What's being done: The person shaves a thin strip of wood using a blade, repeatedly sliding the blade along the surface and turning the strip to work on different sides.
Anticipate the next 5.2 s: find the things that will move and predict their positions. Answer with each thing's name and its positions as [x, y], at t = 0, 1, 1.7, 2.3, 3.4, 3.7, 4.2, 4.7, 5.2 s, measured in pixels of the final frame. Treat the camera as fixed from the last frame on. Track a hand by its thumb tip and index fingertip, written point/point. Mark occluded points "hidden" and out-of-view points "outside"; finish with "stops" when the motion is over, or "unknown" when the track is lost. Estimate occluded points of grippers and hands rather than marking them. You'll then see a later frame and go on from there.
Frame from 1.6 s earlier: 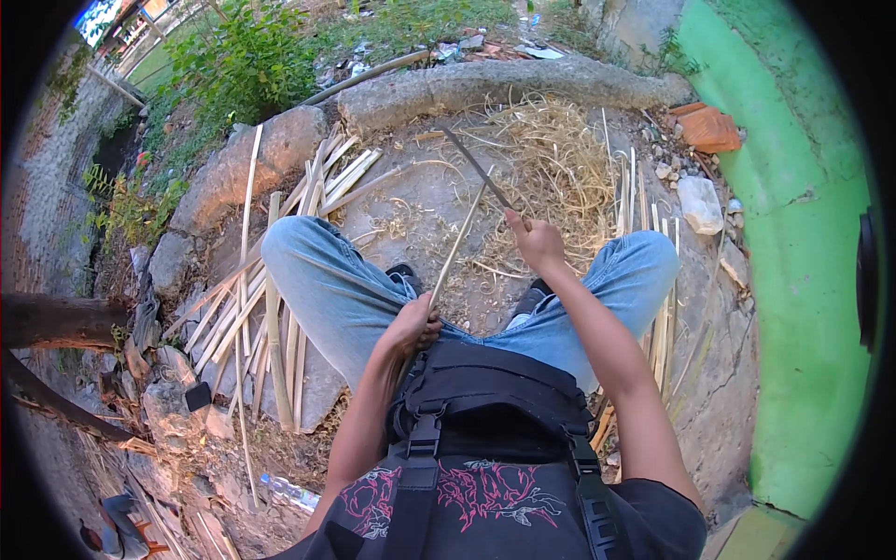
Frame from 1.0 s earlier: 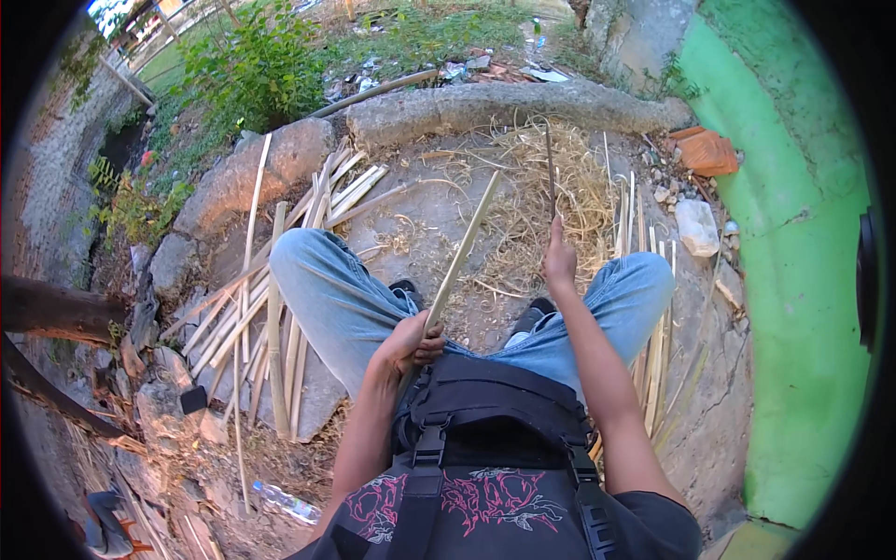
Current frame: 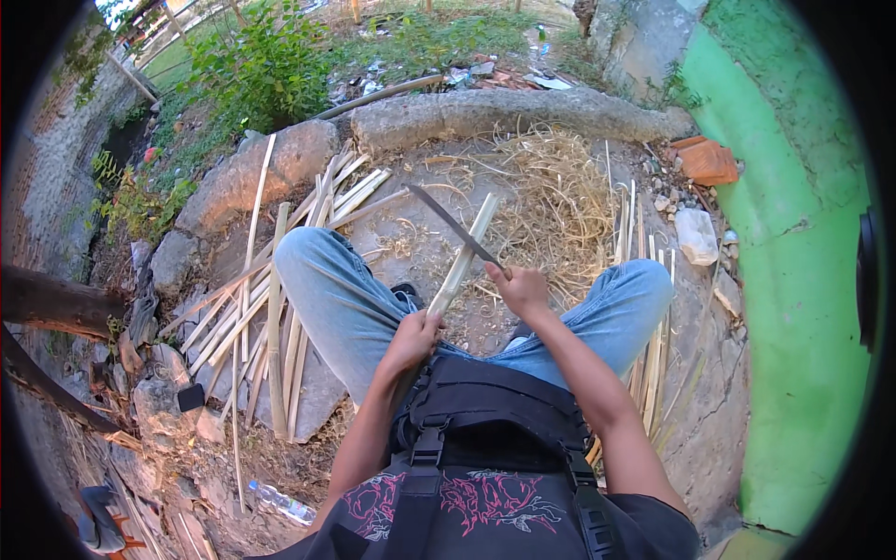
long dark machete blade: [461, 232] [517, 210] [433, 302] [575, 223] [697, 299] [666, 293] [656, 288] [672, 258] [608, 266]
long pale flat wood strip: [444, 297] [451, 303] [455, 294] [452, 306] [455, 372] [442, 370] [422, 386] [389, 385] [388, 384]
left hand: [438, 309]/[442, 326] [444, 314]/[446, 332] [437, 303]/[445, 326] [440, 302]/[445, 336] [448, 387]/[456, 354] [407, 382]/[414, 345] [371, 398]/[370, 366] [350, 399]/[347, 370] [389, 394]/[387, 364]
right hand: [487, 264]/[509, 284] [520, 230]/[534, 256] [474, 324]/[506, 329] [582, 235]/[564, 266] [653, 367]/[654, 338] [615, 376]/[618, 340] [605, 381]/[597, 347] [595, 329]/[590, 329] [579, 278]/[584, 288]

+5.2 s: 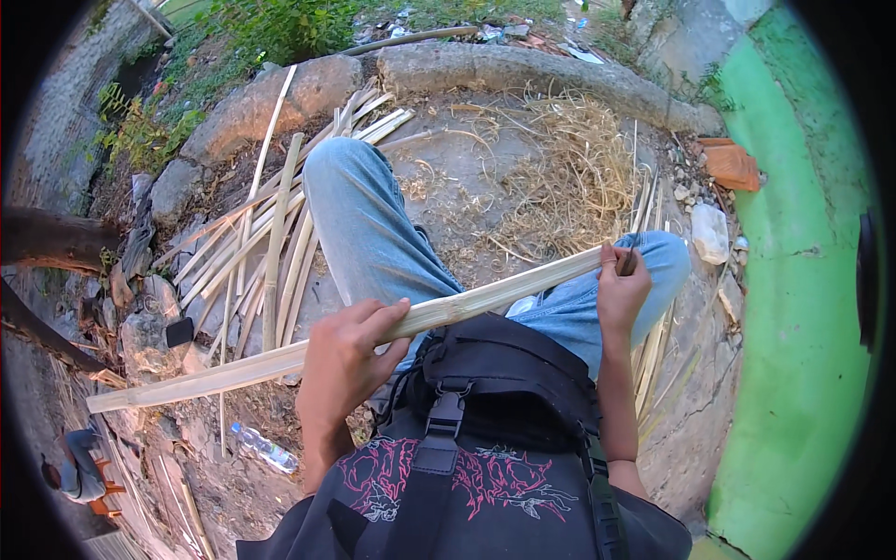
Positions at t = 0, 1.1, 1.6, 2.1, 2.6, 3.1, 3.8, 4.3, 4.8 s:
long dark machete blade: [637, 235] [599, 163] [593, 172] [569, 142] [521, 182] [484, 206] [485, 196] [476, 206] [480, 194]
long pale flat wood strip: [399, 325] [373, 293] [389, 292] [440, 297] [483, 236] [477, 240] [464, 235] [467, 234] [458, 229]
left hand: [402, 334]/[404, 301] [361, 316]/[362, 278] [375, 312]/[370, 283] [435, 277]/[417, 256] [491, 238]/[490, 253] [480, 244]/[482, 256] [469, 238]/[472, 249] [469, 239]/[462, 250] [462, 235]/[461, 245]
right hand: [606, 242]/[609, 253] [584, 237]/[585, 247] [594, 236]/[590, 240] [559, 216]/[565, 223] [548, 234]/[568, 242] [520, 245]/[530, 248] [515, 242]/[519, 249] [513, 251]/[516, 252] [510, 240]/[515, 246]

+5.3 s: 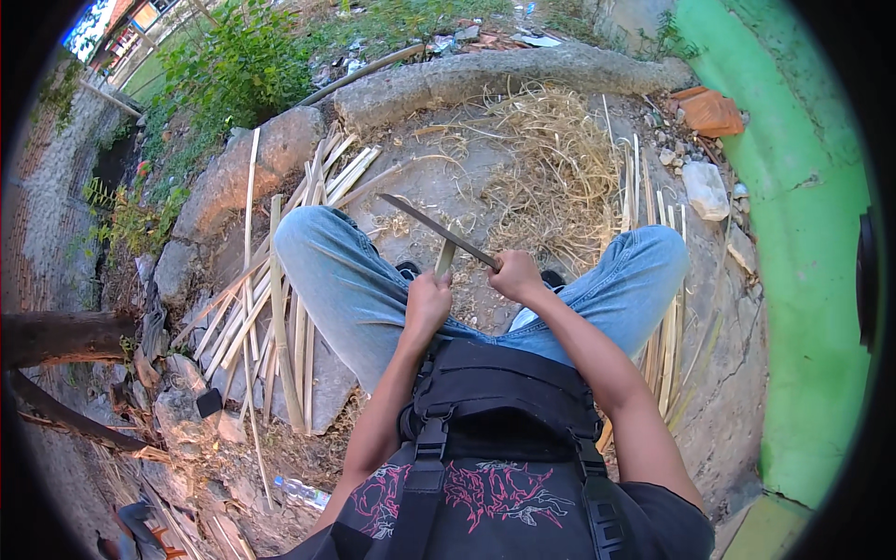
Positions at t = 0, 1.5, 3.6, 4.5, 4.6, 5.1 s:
long dark machete blade: [447, 234] [532, 252] [480, 208] [542, 220] [528, 202] [534, 186]
left hand: [443, 268]/[441, 279] [449, 269]/[448, 275] [455, 293]/[440, 282] [455, 283]/[443, 279] [454, 276]/[440, 276] [465, 281]/[447, 276]
right hand: [487, 269]/[495, 271] [571, 303]/[592, 307] [510, 270]/[530, 282] [552, 264]/[558, 262] [550, 248]/[558, 254] [540, 259]/[555, 273]

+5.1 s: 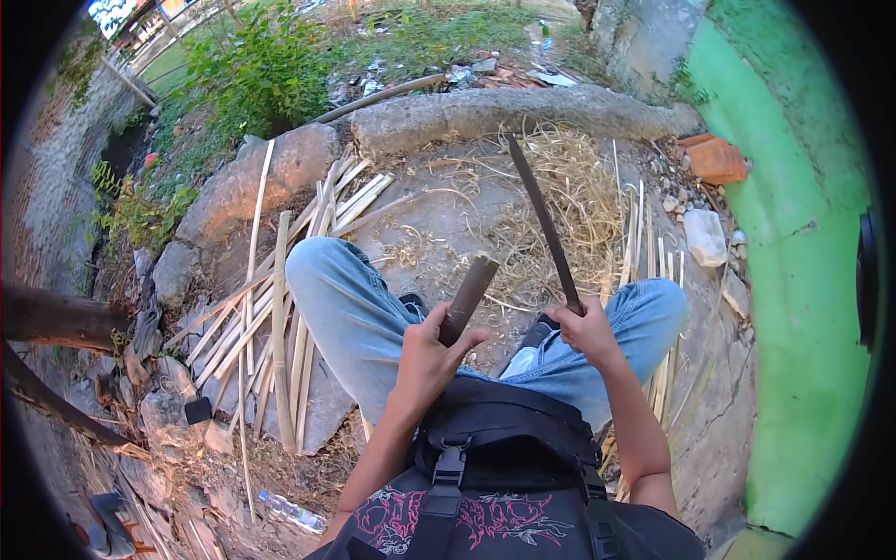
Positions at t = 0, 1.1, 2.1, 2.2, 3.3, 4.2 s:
long dark machete blade: [550, 235] [475, 266] [493, 291] [493, 300] [556, 211] [476, 257]
long pale flat wood strip: [459, 314] [477, 334] [478, 337] [479, 338] [472, 321] [477, 325]
left hand: [480, 324]/[461, 317] [483, 344]/[477, 344] [496, 345]/[479, 332] [497, 345]/[481, 330] [467, 335]/[457, 340] [479, 332]/[467, 339]
right hand: [550, 306]/[562, 321] [550, 326]/[560, 328] [581, 321]/[596, 318] [581, 324]/[596, 319] [563, 284]/[572, 297] [521, 319]/[534, 327]

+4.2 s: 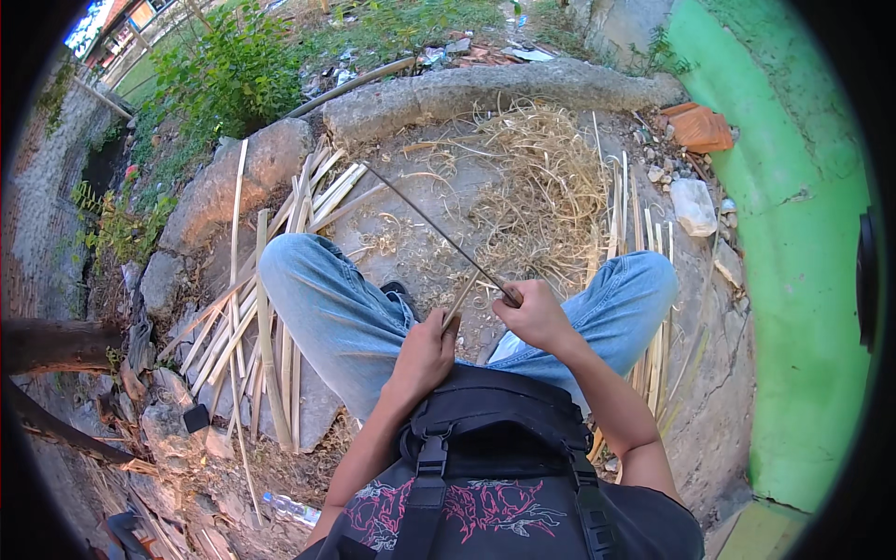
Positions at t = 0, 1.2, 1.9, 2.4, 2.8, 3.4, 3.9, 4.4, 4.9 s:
long dark machete blade: [447, 239] [495, 184] [504, 199] [473, 201] [597, 163] [453, 261] [445, 253] [440, 251] [509, 202]
left hand: [456, 317]/[445, 324] [464, 317]/[468, 339] [467, 310]/[455, 319] [465, 306]/[454, 319] [458, 311]/[454, 337] [458, 306]/[463, 321] [458, 308]/[463, 321] [458, 309]/[463, 321] [450, 311]/[453, 323]
right hand: [498, 301]/[513, 307] [486, 268]/[489, 267] [486, 258]/[495, 263] [483, 252]/[495, 258] [578, 195]/[579, 217] [504, 291]/[518, 293] [488, 291]/[485, 248] [486, 284]/[481, 263] [528, 233]/[531, 228]

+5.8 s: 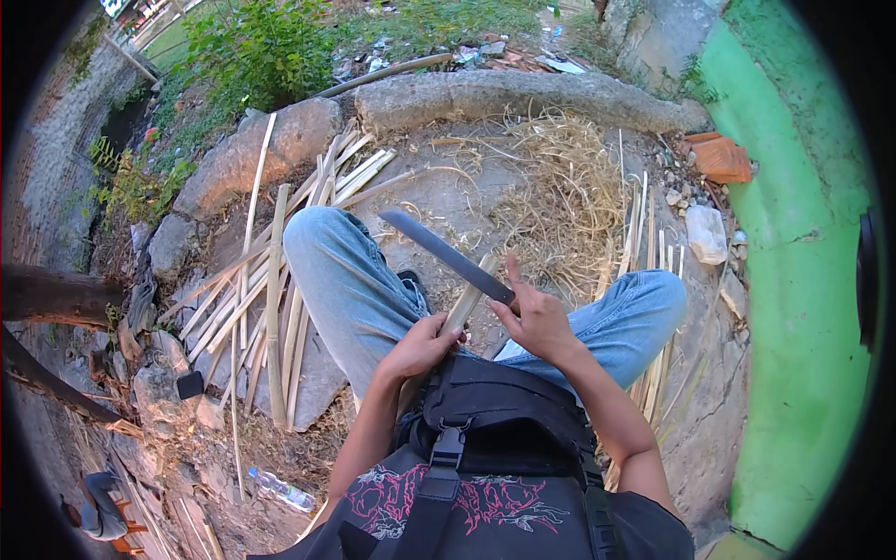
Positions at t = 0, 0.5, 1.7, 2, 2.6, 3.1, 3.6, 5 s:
long dark machete blade: [459, 263] [470, 250] [468, 265] [461, 284] [473, 260] [508, 225] [525, 219] [534, 216]
long pale flat wood strip: [458, 314] [461, 304] [471, 296] [472, 303] [474, 299] [466, 312] [462, 306] [472, 304]
left hand: [459, 327]/[462, 329] [464, 311]/[470, 314] [469, 302]/[474, 314] [474, 314]/[476, 320] [473, 311]/[476, 318] [468, 323]/[458, 324] [463, 316]/[459, 301] [470, 309]/[473, 323]
right hand: [496, 302]/[508, 254] [520, 292]/[525, 267] [516, 307]/[529, 309] [508, 312]/[519, 317] [513, 298]/[519, 303] [524, 273]/[539, 293] [529, 272]/[547, 288] [550, 249]/[567, 271]

